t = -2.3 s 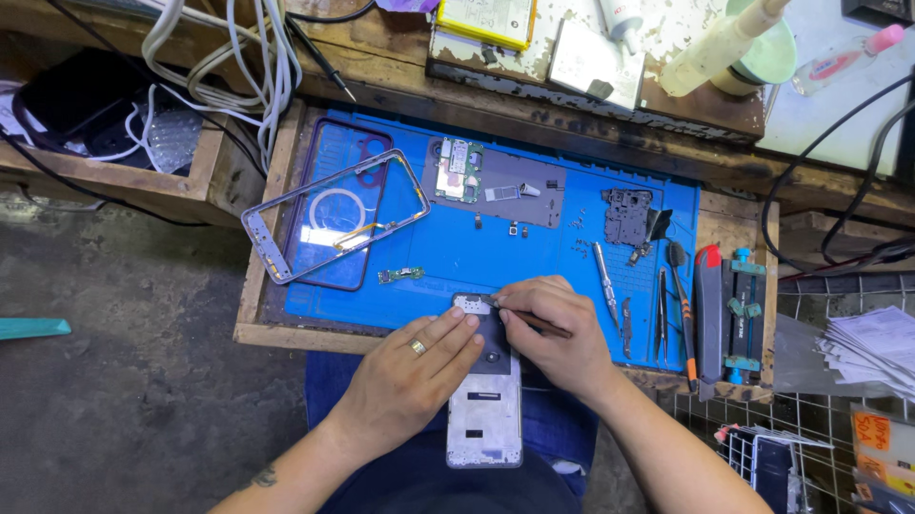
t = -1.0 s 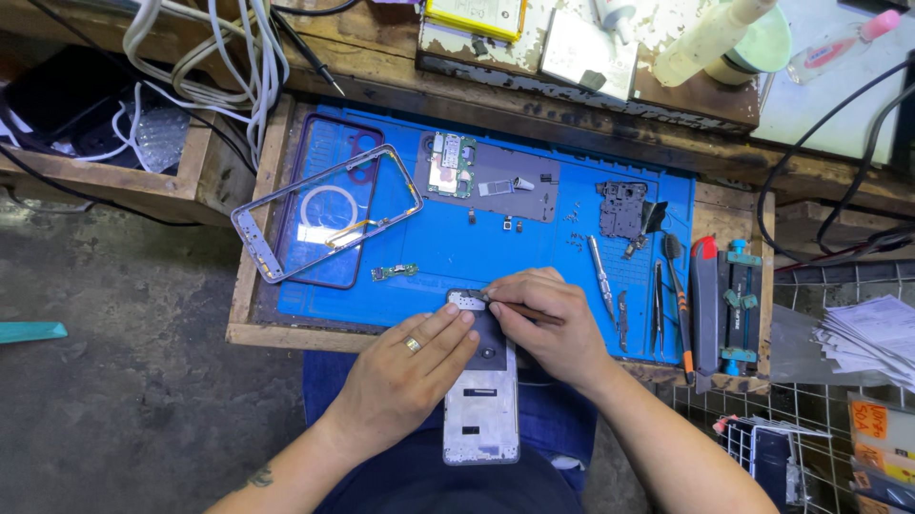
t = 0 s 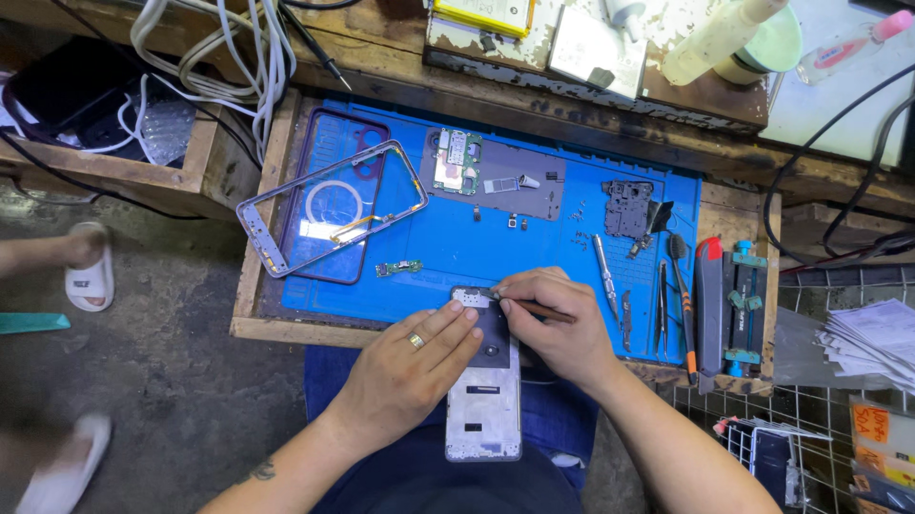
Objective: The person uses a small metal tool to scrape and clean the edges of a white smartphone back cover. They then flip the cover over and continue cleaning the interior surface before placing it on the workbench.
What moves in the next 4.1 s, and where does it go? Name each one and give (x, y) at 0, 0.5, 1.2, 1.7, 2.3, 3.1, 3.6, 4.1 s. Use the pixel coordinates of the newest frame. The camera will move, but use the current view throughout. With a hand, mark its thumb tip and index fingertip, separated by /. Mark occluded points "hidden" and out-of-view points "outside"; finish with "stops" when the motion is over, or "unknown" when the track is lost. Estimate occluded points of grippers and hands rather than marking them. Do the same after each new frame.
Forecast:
brown-handled scraper knife: (532, 308) (526, 308) (522, 309) (522, 309) (530, 297) (497, 294) (503, 295) (649, 360)
right hand: (504, 307)/(504, 298) (498, 307)/(497, 298) (495, 309)/(493, 300) (495, 310)/(491, 300) (507, 297)/(500, 282) (472, 307)/(459, 288) (475, 293)/(471, 286) (614, 355)/(615, 338)

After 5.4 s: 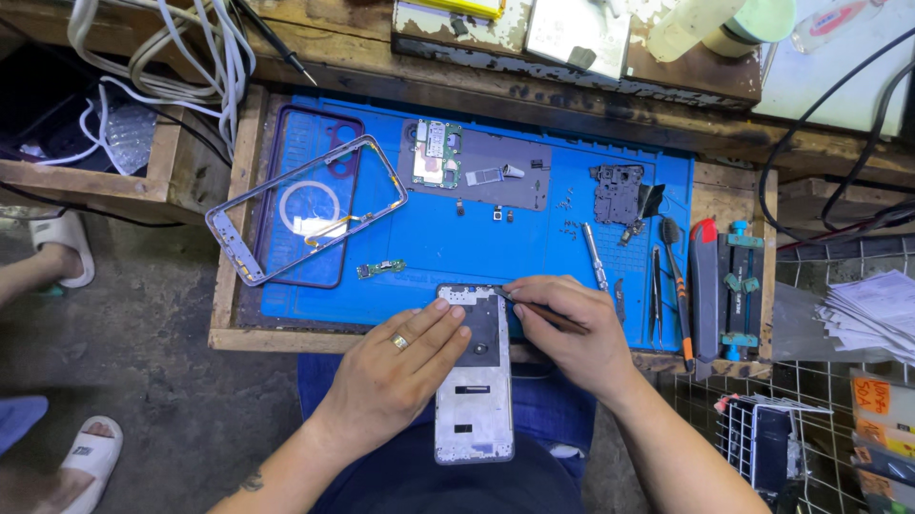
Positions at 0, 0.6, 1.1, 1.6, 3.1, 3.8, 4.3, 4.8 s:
brown-handled scraper knife: (543, 313) (546, 311) (544, 312) (543, 311) (542, 279) (611, 312) (569, 307) (551, 325)
right hand: (522, 311)/(514, 296) (524, 310)/(516, 295) (520, 311)/(513, 296) (521, 311)/(513, 296) (520, 269)/(518, 258) (593, 305)/(562, 289) (556, 301)/(545, 298) (536, 329)/(526, 311)

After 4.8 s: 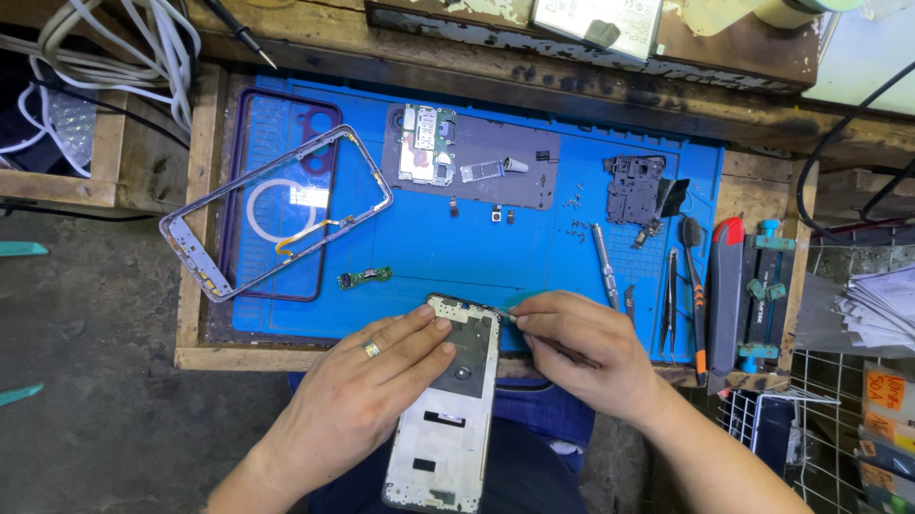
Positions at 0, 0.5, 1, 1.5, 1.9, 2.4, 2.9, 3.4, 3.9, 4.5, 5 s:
brown-handled scraper knife: (552, 338) (547, 331) (543, 328) (537, 326) (539, 329) (544, 332) (536, 331) (541, 332) (534, 328) (534, 330) (563, 314)
right hand: (535, 342)/(524, 323) (529, 343)/(521, 322) (528, 340)/(519, 321) (523, 340)/(511, 318) (520, 338)/(510, 317) (536, 346)/(520, 330) (527, 348)/(511, 327) (532, 346)/(517, 328) (527, 343)/(512, 325) (527, 344)/(511, 326) (539, 318)/(531, 294)

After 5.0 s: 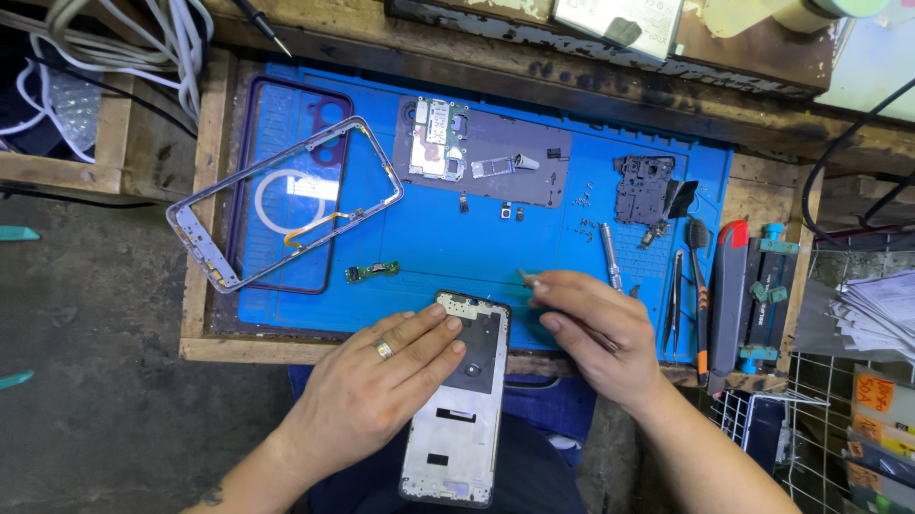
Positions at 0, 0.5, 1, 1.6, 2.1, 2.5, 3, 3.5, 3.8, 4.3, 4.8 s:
white and black smartphone chassis plate: (459, 397) (483, 362) (518, 310) (512, 278) (528, 293) (553, 279) (551, 269) (539, 267) (534, 264) (501, 285) (478, 347)
brown-handled scraper knife: (570, 314) (578, 296) (643, 271) (630, 347) (595, 337) hidden hidden hidden hidden (590, 319) (590, 319)
left hand: (429, 380)/(453, 344) (446, 356)/(453, 315) (455, 288)/(537, 287) (438, 256)/(538, 258) (548, 374)/(497, 239) (546, 321)/(519, 243) (507, 313)/(520, 260) (496, 314)/(504, 260) (494, 313)/(496, 255) (464, 312)/(443, 238) (435, 397)/(443, 319)
right hand: (546, 317)/(540, 293) (539, 319)/(545, 273) (589, 276)/(614, 225) (602, 335)/(605, 312) (563, 358)/(578, 314) (549, 338)/(551, 283) (562, 325)/(562, 270) (562, 326)/(568, 267) (565, 325)/(585, 281) (564, 344)/(563, 297) (562, 325)/(534, 300)

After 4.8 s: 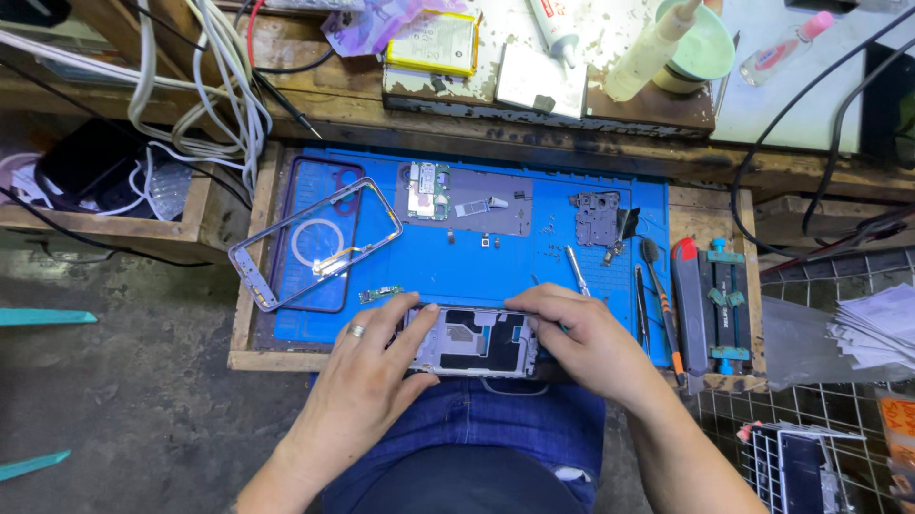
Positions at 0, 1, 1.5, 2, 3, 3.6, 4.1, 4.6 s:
white and black smartphone chassis plate: (463, 340) (482, 335) (482, 335) (482, 335) (482, 335) (482, 335) (482, 336) (506, 333)
brown-handled scraper knife: (550, 306) (572, 309) (625, 322) (630, 317) (626, 314) stops
left hand: (431, 385)/(431, 308) (450, 387)/(443, 320) (403, 414)/(398, 380) (401, 419)/(396, 379) (418, 421)/(408, 371) (413, 390)/(398, 317) (433, 375)/(429, 300) (457, 382)/(446, 312)
right hand: (533, 323)/(509, 305) (575, 341)/(579, 311) (626, 344)/(632, 324) (628, 341)/(635, 320) (616, 337)/(629, 320) (624, 335)/(639, 317) (566, 412)/(566, 384) outside

